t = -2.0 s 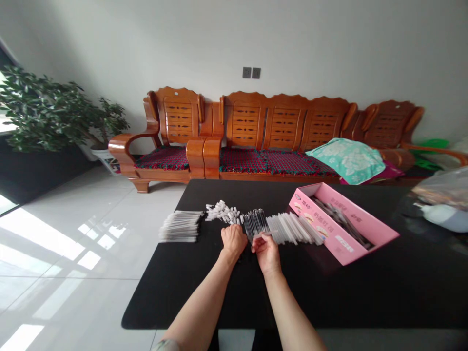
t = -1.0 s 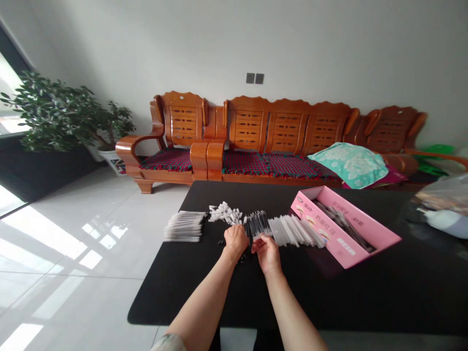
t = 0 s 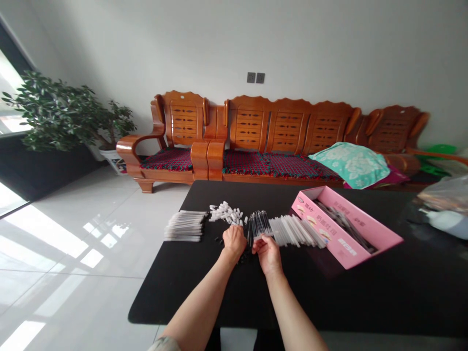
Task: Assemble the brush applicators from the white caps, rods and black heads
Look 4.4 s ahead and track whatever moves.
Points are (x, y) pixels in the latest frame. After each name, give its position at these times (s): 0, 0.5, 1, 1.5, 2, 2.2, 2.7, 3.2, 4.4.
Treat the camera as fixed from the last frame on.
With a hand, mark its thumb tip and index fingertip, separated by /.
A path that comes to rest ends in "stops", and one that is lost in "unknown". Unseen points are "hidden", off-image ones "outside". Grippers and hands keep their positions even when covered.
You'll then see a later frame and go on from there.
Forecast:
left hand: (238, 234)/(240, 234) (232, 235)/(233, 236) (227, 233)/(231, 226) (227, 238)/(232, 239) (225, 238)/(229, 238) (225, 237)/(229, 238) (229, 231)/(233, 232) (256, 238)/(248, 219) (238, 235)/(237, 232)

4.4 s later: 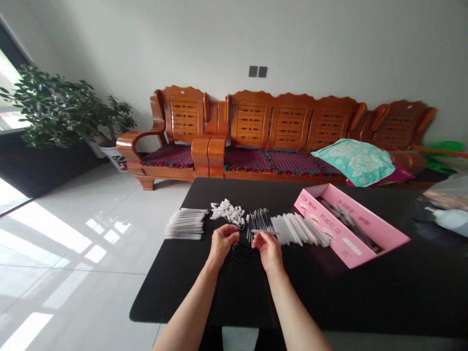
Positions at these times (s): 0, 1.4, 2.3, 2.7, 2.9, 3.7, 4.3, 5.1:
small black head: (241, 231) (248, 232) (248, 232) (248, 232) (247, 232) (248, 232) (248, 234) (248, 241)
left hand: (240, 233)/(238, 231) (250, 232)/(248, 231) (250, 232)/(247, 231) (250, 231)/(247, 233) (247, 227)/(246, 235) (249, 229)/(247, 233) (250, 231)/(246, 239) (222, 224)/(222, 223)

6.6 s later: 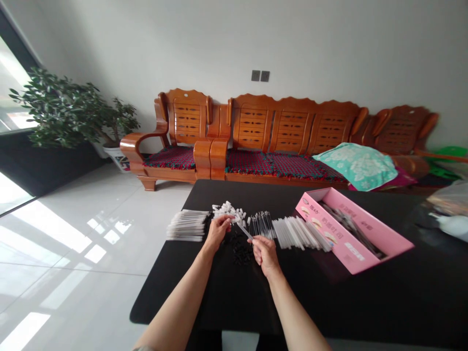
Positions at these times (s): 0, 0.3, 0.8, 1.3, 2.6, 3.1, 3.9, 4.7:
translucent white tube barrel: (245, 232) (244, 232) (244, 233) (247, 233) (187, 213) (194, 211) hidden hidden
left hand: (232, 219)/(235, 219) (234, 220)/(237, 222) (238, 220)/(240, 220) (242, 220)/(244, 219) (178, 210)/(178, 212) (189, 214)/(191, 210) (235, 237)/(238, 235) (236, 222)/(238, 217)
right hand: (253, 239)/(249, 241) (253, 240)/(249, 242) (251, 237)/(248, 242) (254, 235)/(252, 244) (256, 235)/(251, 240) (295, 237)/(296, 237) (269, 234)/(269, 238) (263, 238)/(262, 241)

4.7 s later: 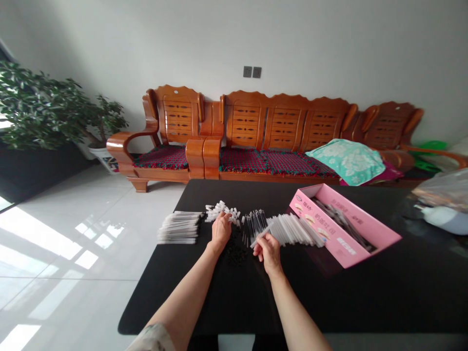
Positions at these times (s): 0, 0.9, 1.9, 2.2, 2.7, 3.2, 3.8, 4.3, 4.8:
thin dark rod: hidden hidden hidden (244, 226) (242, 235) (245, 236) hidden hidden hidden
left hand: (230, 221)/(233, 217) (240, 229)/(242, 229) (239, 228)/(239, 226) (238, 228)/(239, 228) (234, 242)/(237, 240) (235, 243)/(237, 242) (248, 232)/(248, 220) (230, 221)/(231, 218) (228, 224)/(226, 222)
right hand: (258, 237)/(257, 240) (258, 237)/(257, 240) (257, 239)/(256, 241) (258, 238)/(256, 241) (265, 226)/(266, 228) (263, 227)/(264, 229) (249, 235)/(250, 236) (255, 236)/(254, 235) (254, 236)/(254, 235)

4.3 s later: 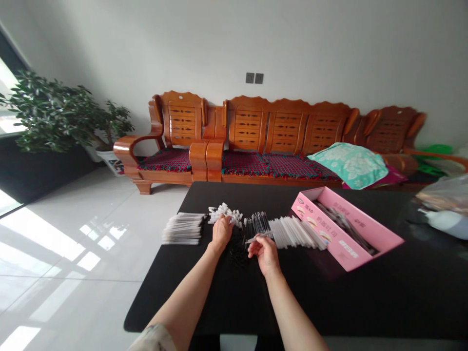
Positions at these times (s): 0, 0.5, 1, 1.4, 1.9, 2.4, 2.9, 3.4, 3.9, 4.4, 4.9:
small black head: hidden hidden (238, 234) (228, 232) (229, 235) (234, 237) (239, 238) stops
left hand: (232, 223)/(233, 220) (230, 225)/(228, 223) (233, 235)/(231, 233) (226, 233)/(226, 232) (226, 242)/(230, 238) (233, 237)/(233, 236) (239, 240)/(238, 239) (241, 238)/(240, 237) (243, 237)/(241, 237) (241, 234)/(240, 242) (242, 235)/(240, 242)

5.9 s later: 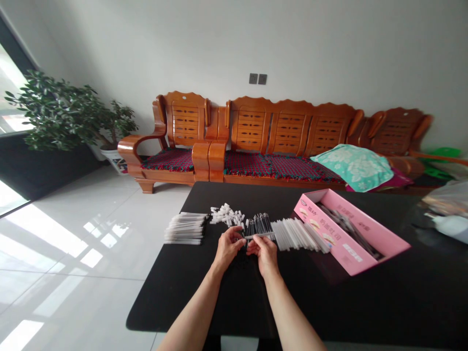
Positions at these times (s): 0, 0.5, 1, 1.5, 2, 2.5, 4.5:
translucent white tube barrel: (258, 236) (258, 236) (259, 235) (261, 236) (255, 232) (243, 236) (196, 215)
left hand: (246, 237)/(244, 235) (244, 235)/(243, 243) (245, 235)/(243, 244) (225, 227)/(226, 227) (222, 235)/(224, 233) (226, 230)/(226, 230) (192, 213)/(192, 210)
right hand: (254, 235)/(254, 239) (254, 235)/(253, 240) (254, 235)/(254, 240) (257, 236)/(257, 240) (256, 235)/(251, 238) (250, 241)/(246, 245) (254, 235)/(248, 242)

